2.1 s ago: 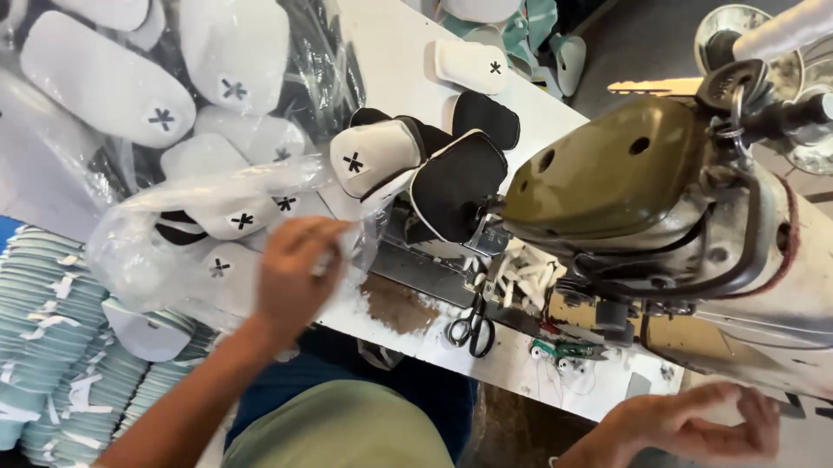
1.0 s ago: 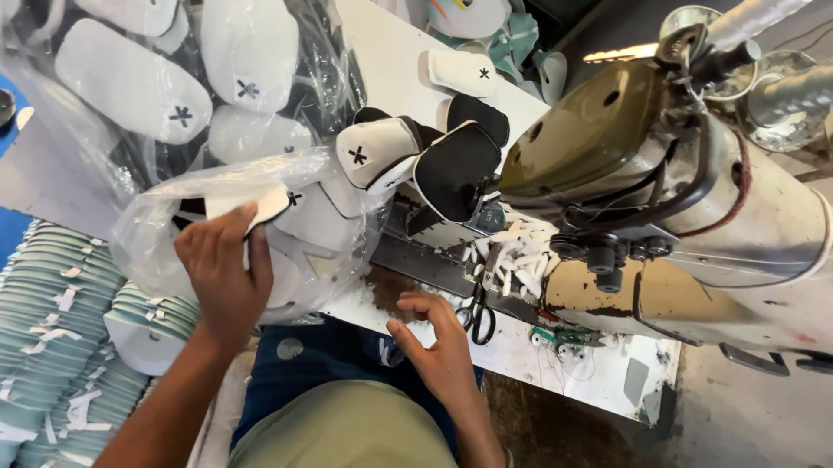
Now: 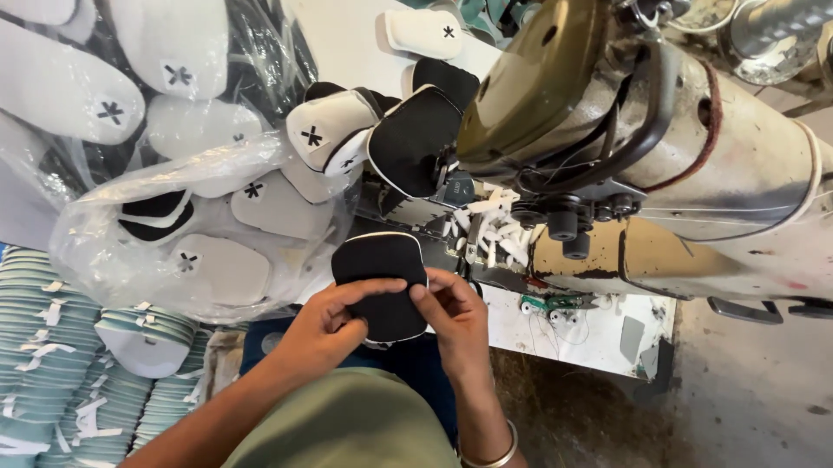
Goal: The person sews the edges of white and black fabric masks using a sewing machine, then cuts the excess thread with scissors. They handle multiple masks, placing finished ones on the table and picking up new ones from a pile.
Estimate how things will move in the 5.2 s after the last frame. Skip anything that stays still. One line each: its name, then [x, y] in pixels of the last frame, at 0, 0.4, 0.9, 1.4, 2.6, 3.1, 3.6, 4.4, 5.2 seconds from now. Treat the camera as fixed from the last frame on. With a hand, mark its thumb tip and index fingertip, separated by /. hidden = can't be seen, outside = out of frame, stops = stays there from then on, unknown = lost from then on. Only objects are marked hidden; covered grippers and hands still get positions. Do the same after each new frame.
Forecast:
black and white fabric piece with star logo: [380, 283] [387, 268] [384, 269] [382, 277] [395, 210] [406, 191] [398, 155] [390, 208] [417, 148]
left hand: [359, 329]/[393, 290] [374, 307]/[397, 255] [374, 321]/[396, 276] [384, 316]/[395, 287] [409, 255]/[413, 198] [402, 230]/[426, 178] [410, 204]/[426, 150] [400, 256]/[398, 228] [416, 192]/[423, 162]
right hand: [419, 292]/[418, 273] [407, 316]/[435, 263] [408, 326]/[411, 311] [388, 346]/[398, 329] [430, 236]/[454, 234] [430, 243]/[449, 250] [440, 215]/[462, 238] [431, 229]/[459, 243] [641, 299]/[668, 315]

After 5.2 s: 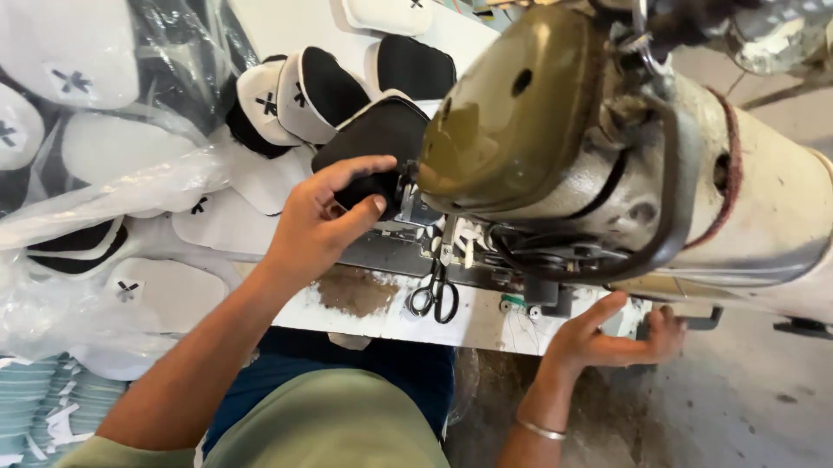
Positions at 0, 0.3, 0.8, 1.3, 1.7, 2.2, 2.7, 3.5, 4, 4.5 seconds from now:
black and white fabric piece with star logo: [228, 224] [228, 224] [228, 224] [234, 227] [269, 343] [321, 318] [309, 308] [349, 308] [350, 239] [353, 220]
black and white fabric piece with star logo: [323, 94] [330, 81] [321, 126] [319, 123] stops
black and white fabric piece with star logo: [267, 101] [278, 91] [322, 86] [340, 81] [353, 78] [366, 75] stops
left hand: [379, 203]/[384, 166] [366, 147]/[341, 128] [353, 193]/[358, 184] [220, 237]/[166, 209] [235, 362]/[231, 353] [311, 336]/[319, 311] [282, 339]/[291, 307] [362, 362]/[370, 301] [372, 288]/[370, 221] [356, 274]/[378, 205]
right hand: [627, 294]/[654, 311] [686, 286]/[701, 307] [634, 332]/[651, 341] [376, 327]/[385, 307] [376, 320]/[367, 292] [352, 338]/[369, 310] [359, 344]/[362, 339] [401, 303]/[397, 289] [400, 243]/[423, 245] [388, 269]/[413, 272]

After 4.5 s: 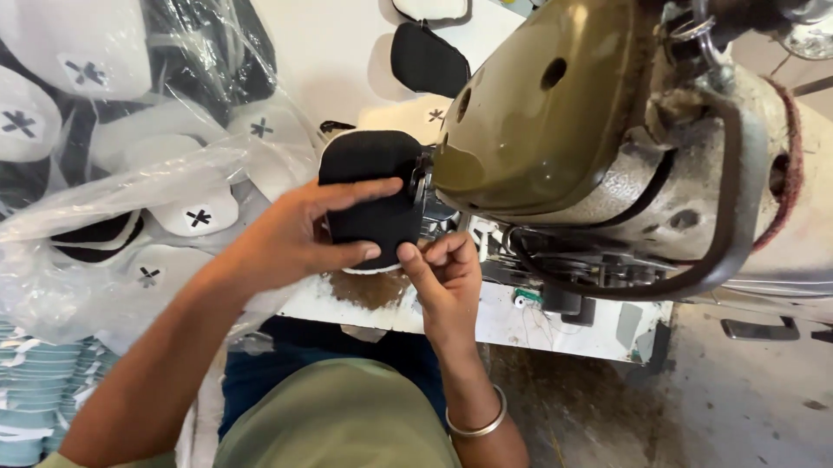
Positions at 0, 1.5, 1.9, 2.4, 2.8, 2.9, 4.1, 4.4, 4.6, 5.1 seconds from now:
black and white fabric piece with star logo: [371, 199] [350, 203] [357, 196] [370, 144] [365, 136] stops
black and white fabric piece with star logo: [176, 276] [176, 276] [176, 276] [176, 276] [176, 276] [176, 276] [323, 270] [316, 264] [314, 264] [260, 248]
left hand: [373, 256]/[398, 184] [348, 260]/[342, 232] [379, 255]/[378, 224] [389, 204]/[391, 160] [329, 262]/[331, 240] [254, 267]/[253, 248] [330, 307]/[334, 273] [313, 307]/[325, 264] [314, 311]/[323, 269] [279, 291]/[275, 265]
right hand: [406, 252]/[432, 255] [430, 210]/[452, 231] [416, 216]/[443, 235] [719, 297]/[748, 319] [717, 305]/[744, 315] [685, 298]/[708, 309] [366, 318]/[378, 278] [359, 333]/[371, 324] [359, 332]/[370, 329] [489, 282]/[487, 309]

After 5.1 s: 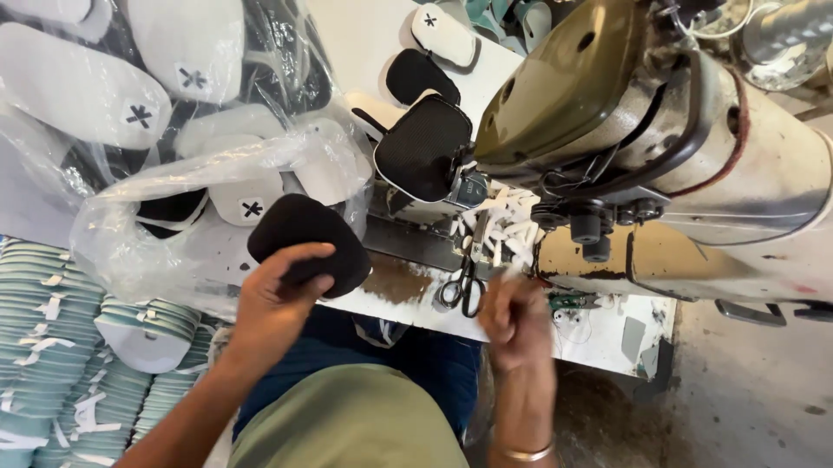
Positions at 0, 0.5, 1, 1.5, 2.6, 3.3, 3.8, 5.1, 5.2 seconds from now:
black and white fabric piece with star logo: [308, 246] [346, 263] [343, 247] [358, 251] [365, 268] [388, 288] [416, 251] [425, 164] [423, 161]
left hand: [329, 277]/[330, 253] [360, 300]/[361, 268] [342, 272]/[351, 241] [361, 281]/[367, 245] [347, 297]/[355, 282] [401, 324]/[410, 298] [443, 286]/[438, 231] [428, 203]/[451, 146] [433, 201]/[449, 145]
right hand: [506, 282]/[504, 306] [403, 305]/[406, 287] [411, 303]/[425, 287] [388, 308]/[399, 304] [398, 318]/[422, 289] [426, 303]/[427, 280] [451, 238]/[469, 239] [450, 213]/[472, 236] [454, 210]/[471, 234]

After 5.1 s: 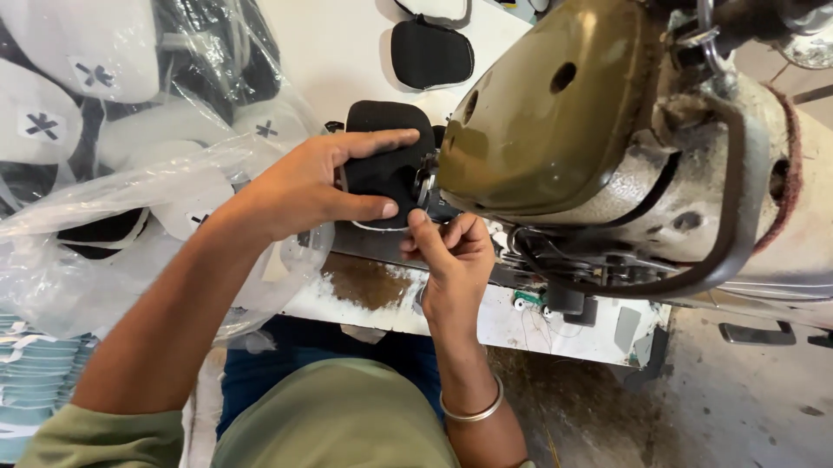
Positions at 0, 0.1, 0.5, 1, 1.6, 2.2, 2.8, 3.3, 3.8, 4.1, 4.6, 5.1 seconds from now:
black and white fabric piece with star logo: [388, 164] [385, 160] [366, 173] [370, 214] [384, 156] [394, 136] stops
black and white fabric piece with star logo: [193, 195] [193, 195] [193, 195] [193, 195] [193, 195] [170, 203] [274, 325] [320, 298] [317, 298] [326, 300] [320, 299] [332, 292]
left hand: [391, 215]/[419, 139] [397, 212]/[417, 138] [355, 199]/[339, 158] [382, 267]/[380, 241] [402, 206]/[399, 164] [205, 214]/[181, 196] [243, 329]/[237, 300] [286, 312]/[312, 288] [292, 320]/[303, 264] [335, 331]/[351, 292] [333, 323]/[338, 277] [330, 327]/[344, 267]
right hand: [423, 217]/[450, 243] [428, 214]/[448, 240] [423, 218]/[454, 237] [425, 218]/[454, 240] [700, 286]/[739, 316] [694, 335]/[694, 338] [397, 296]/[352, 288] [368, 317]/[379, 299] [364, 330]/[367, 337] [366, 336]/[372, 344] [364, 343]/[371, 309] [378, 321]/[381, 286]

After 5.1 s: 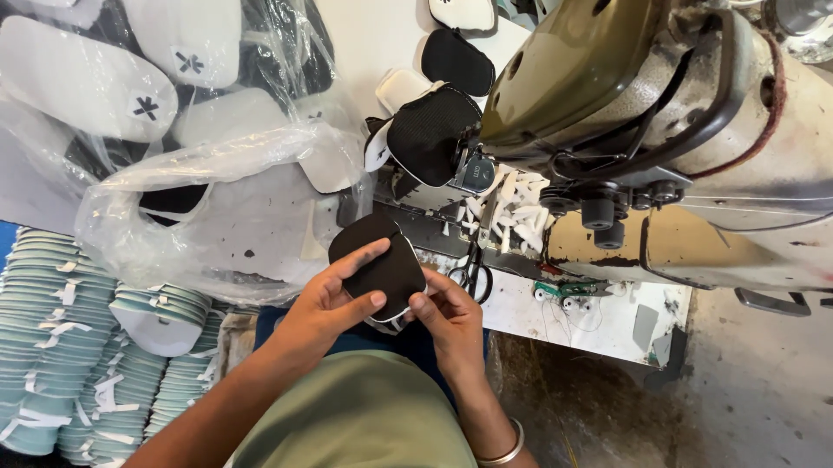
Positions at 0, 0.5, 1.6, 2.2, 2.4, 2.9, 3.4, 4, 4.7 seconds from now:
black and white fabric piece with star logo: [377, 266] [369, 262] [356, 266] [397, 273] [419, 265] [436, 187] [436, 164] [432, 130] [415, 169]
left hand: [377, 293]/[387, 247] [369, 282]/[387, 257] [373, 298]/[375, 265] [407, 321]/[419, 274] [425, 318]/[439, 264] [447, 239]/[438, 174] [433, 212]/[444, 162] [442, 182]/[452, 138] [401, 219]/[397, 190]
right hand: [413, 299]/[414, 271] [392, 323]/[406, 269] [408, 317]/[407, 288] [425, 301]/[425, 282] [447, 273]/[461, 263] [464, 204]/[484, 220] [450, 226]/[471, 237] [462, 194]/[483, 218] [467, 190]/[483, 214]

